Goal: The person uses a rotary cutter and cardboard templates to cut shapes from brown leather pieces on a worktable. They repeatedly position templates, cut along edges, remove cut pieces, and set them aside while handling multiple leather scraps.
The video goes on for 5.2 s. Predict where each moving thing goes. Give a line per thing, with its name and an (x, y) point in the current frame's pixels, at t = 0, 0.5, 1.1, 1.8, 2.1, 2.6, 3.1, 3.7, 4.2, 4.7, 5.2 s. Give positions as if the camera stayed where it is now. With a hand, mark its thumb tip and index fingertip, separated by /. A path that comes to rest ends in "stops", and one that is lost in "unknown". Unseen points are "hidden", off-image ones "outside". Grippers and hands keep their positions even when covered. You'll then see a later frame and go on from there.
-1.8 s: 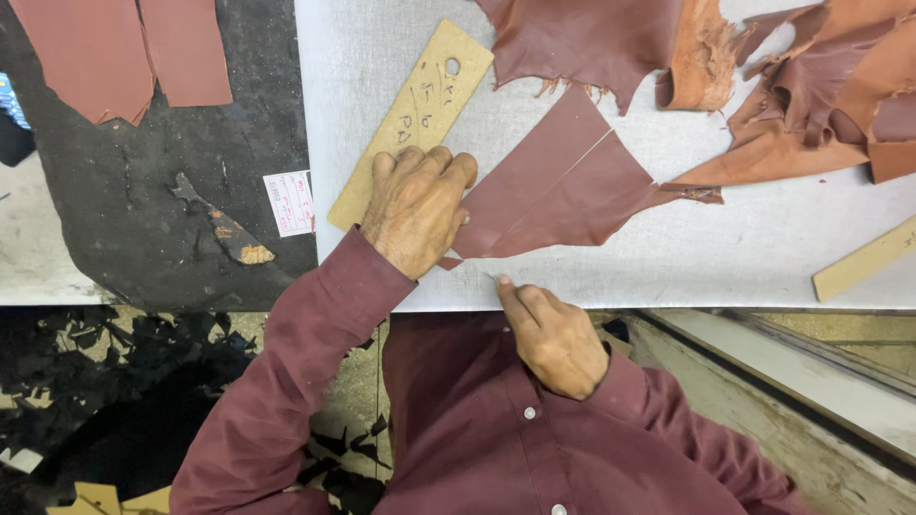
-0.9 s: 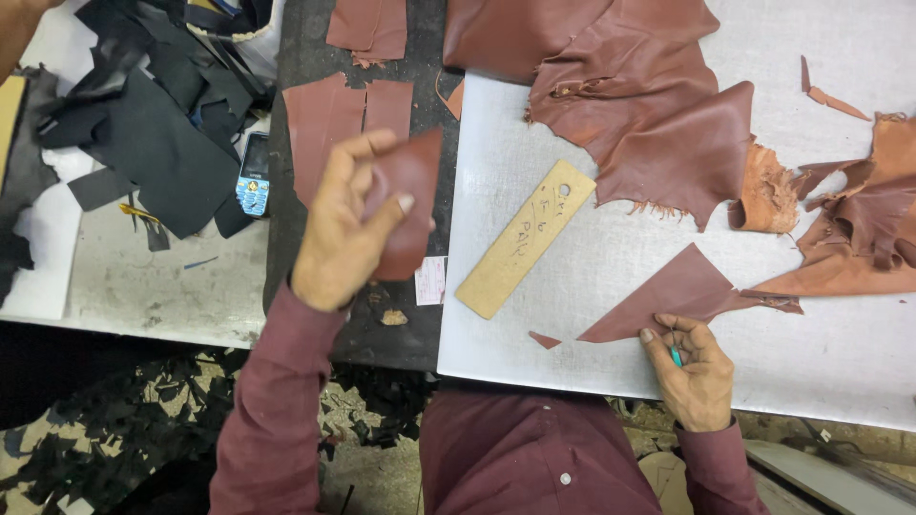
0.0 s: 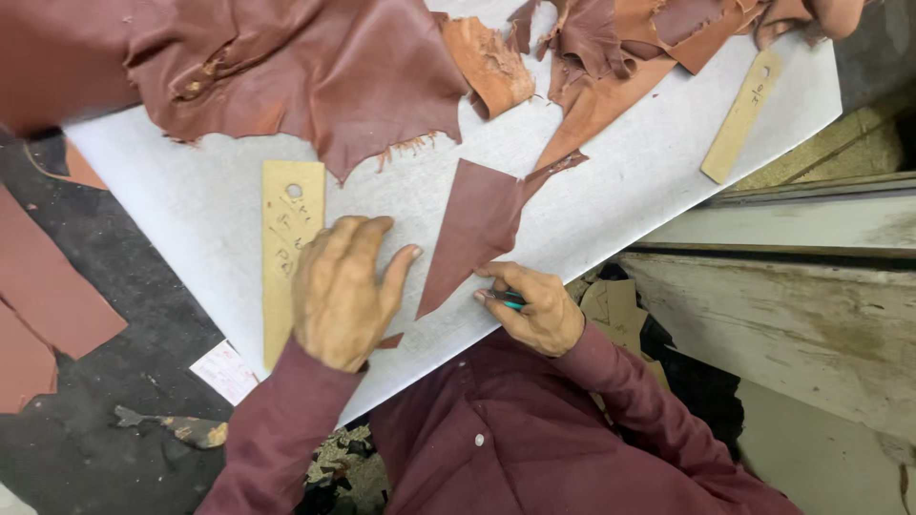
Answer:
teal-handled cutting knife: (508, 300) (625, 193) (636, 213) (536, 206) (521, 197) (626, 247) (560, 228) (449, 237) (510, 155) (399, 294) (344, 298)
tapered brown leather piece: (472, 226) (490, 186) (508, 242) (495, 212) (496, 215) (482, 218) (420, 255) (384, 244) (398, 245) (396, 246) (392, 264)
left hand: (406, 244)/(381, 215) (463, 190)/(442, 172) (483, 239)/(464, 202) (460, 226)/(467, 201) (453, 225)/(465, 201) (411, 260)/(377, 221) (355, 298)/(317, 275) (353, 303)/(305, 273) (350, 301)/(300, 272) (314, 298)/(306, 297) (318, 302)/(308, 309)
right hand: (487, 292)/(487, 265) (591, 188)/(606, 162) (610, 216)/(613, 213) (543, 223)/(543, 199) (541, 230)/(534, 197) (619, 260)/(617, 241) (508, 267)/(488, 257) (416, 299)/(383, 288) (478, 212)/(446, 204) (423, 304)/(410, 278) (384, 325)/(354, 296)

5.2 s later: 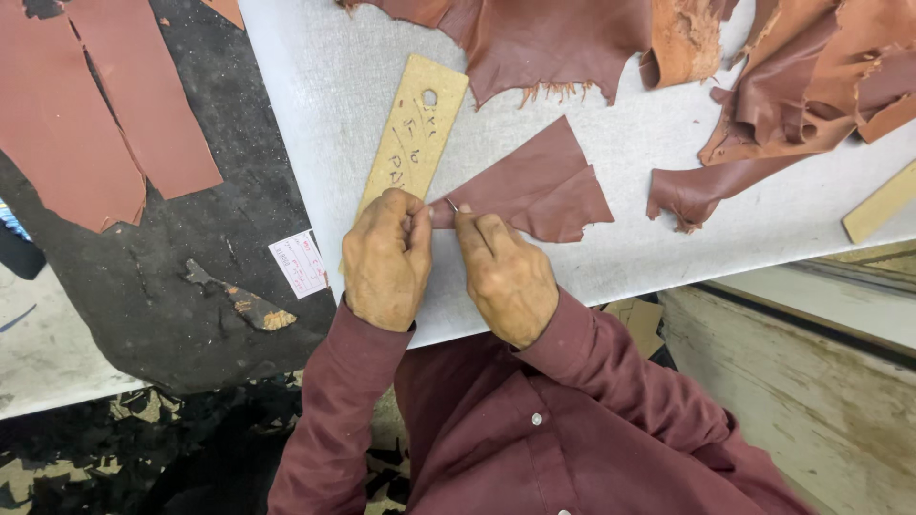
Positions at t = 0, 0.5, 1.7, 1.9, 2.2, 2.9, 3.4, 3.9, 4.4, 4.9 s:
teal-handled cutting knife: (455, 210) (598, 237) outside outside outside (577, 329) (839, 230) outside (719, 114) (861, 124)
tapered brown leather piece: (530, 189) (545, 173) (217, 109) (216, 112) (203, 103) (181, 67) stops
large brown leather hide: (522, 40) (522, 40) (522, 40) (522, 40) (522, 40) (522, 40) (522, 40) outside outside outside
crumpled leather remnant with cutouts: (809, 79) (809, 79) (809, 79) (809, 79) (809, 79) (809, 79) (809, 79) outside outside outside
ragged tan leather strip: (684, 43) (684, 43) (684, 43) (684, 43) (684, 43) (684, 43) (684, 43) (684, 43) (724, 51) (765, 146)
small jagged leather offcut: hidden hidden hidden hidden hidden (582, 194) (681, 348) hidden hidden hidden
cardboard template with handwriting: (406, 150) (406, 150) (406, 150) (406, 150) (406, 150) (383, 157) (350, 170) stops
left hand: (427, 205)/(416, 208) (509, 180)/(483, 159) (218, 180)/(213, 176) (215, 181)/(202, 174) (211, 179)/(176, 172) (422, 218)/(389, 183) (663, 326)/(652, 308) (618, 63)/(627, 57) (586, 154)/(593, 143) (466, 125)/(466, 118)
right hand: (484, 252)/(468, 211) (571, 232)/(588, 212) (118, 30)/(100, 1) (127, 28)/(121, 6) outside (549, 327)/(535, 323) (811, 206)/(831, 181) outside (700, 128)/(749, 71) (819, 119)/(802, 97)

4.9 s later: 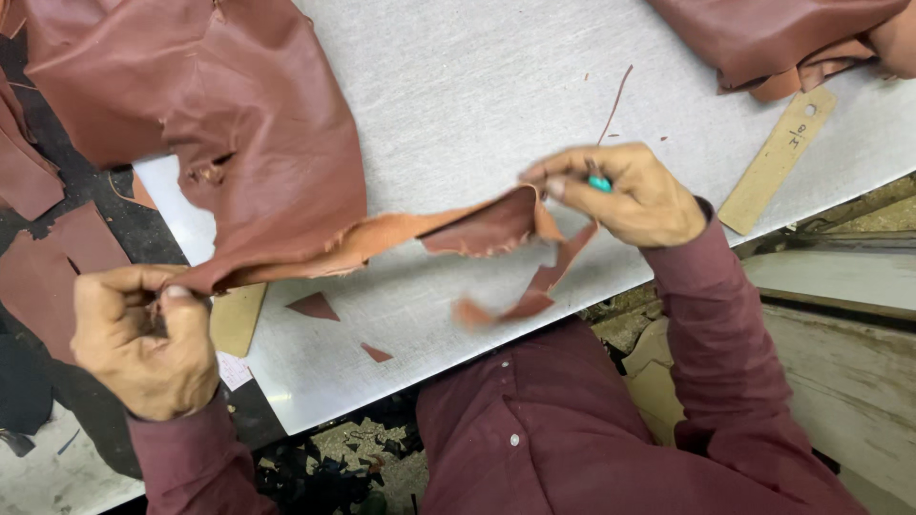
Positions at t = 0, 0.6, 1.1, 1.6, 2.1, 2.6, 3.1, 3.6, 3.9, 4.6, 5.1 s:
teal-handled cutting knife: (598, 180) (556, 302) (619, 200) (478, 194) (528, 270) (594, 284) (490, 271) (465, 266) (471, 261) (487, 241) (302, 135)
stack of cut leather pieces: (39, 293) (39, 293) (39, 293) (39, 293) (39, 293) (39, 293) (39, 293) (39, 293) outside outside outside
large brown leather hide: (236, 129) (259, 109) (248, 125) (269, 120) (267, 107) (266, 114) (230, 76) stops
ragged tan leather strip: (494, 226) (499, 264) (558, 174) (558, 174) (558, 174) (519, 262) hidden hidden hidden hidden hidden
left hand: (183, 284)/(176, 280) (225, 214)/(216, 205) (373, 263)/(375, 246) (369, 227)/(374, 208) (366, 218)/(371, 205) (399, 272)/(407, 245) (15, 292)/outside (28, 235)/outside (39, 228)/outside outside (15, 287)/outside
right hand: (557, 184)/(536, 168) (539, 292)/(549, 291) (615, 212)/(620, 180) (483, 214)/(485, 191) (547, 283)/(546, 262) (565, 292)/(571, 284) (462, 277)/(466, 252) (430, 264)/(443, 257) (434, 263)/(449, 256) (450, 247)/(466, 251) (267, 158)/(263, 91)

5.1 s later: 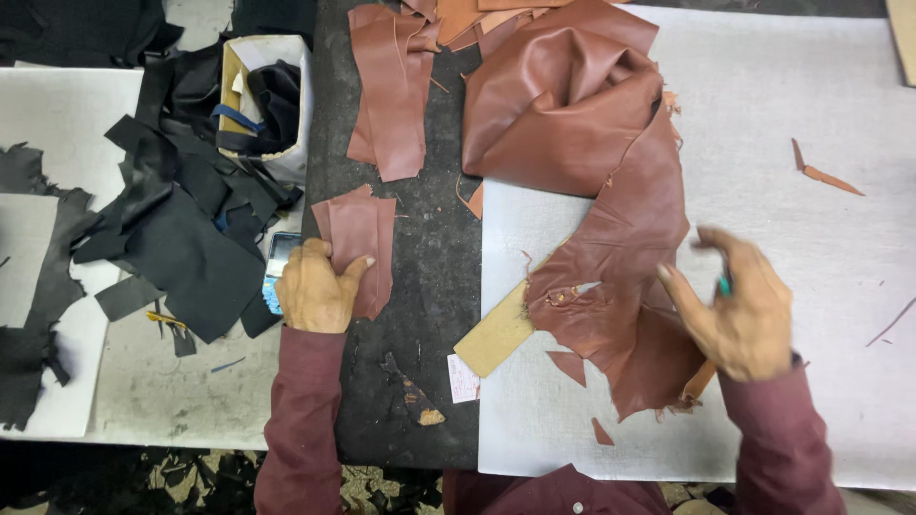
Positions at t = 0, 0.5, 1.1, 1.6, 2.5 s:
teal-handled cutting knife: (724, 283) (727, 154) (738, 283) (736, 292) (735, 302)
stack of cut leather pieces: (358, 246) (348, 240) (427, 168) outside hidden
large brown leather hide: (608, 186) (610, 153) (634, 221) (624, 239) (639, 234)
left hand: (370, 261)/(327, 248) (357, 260)/(318, 247) (392, 184)/(372, 148) outside (397, 92)/(356, 89)
right hand: (669, 280)/(706, 240) (682, 130)/(706, 119) (708, 265)/(758, 233) (701, 281)/(748, 248) (706, 283)/(750, 263)

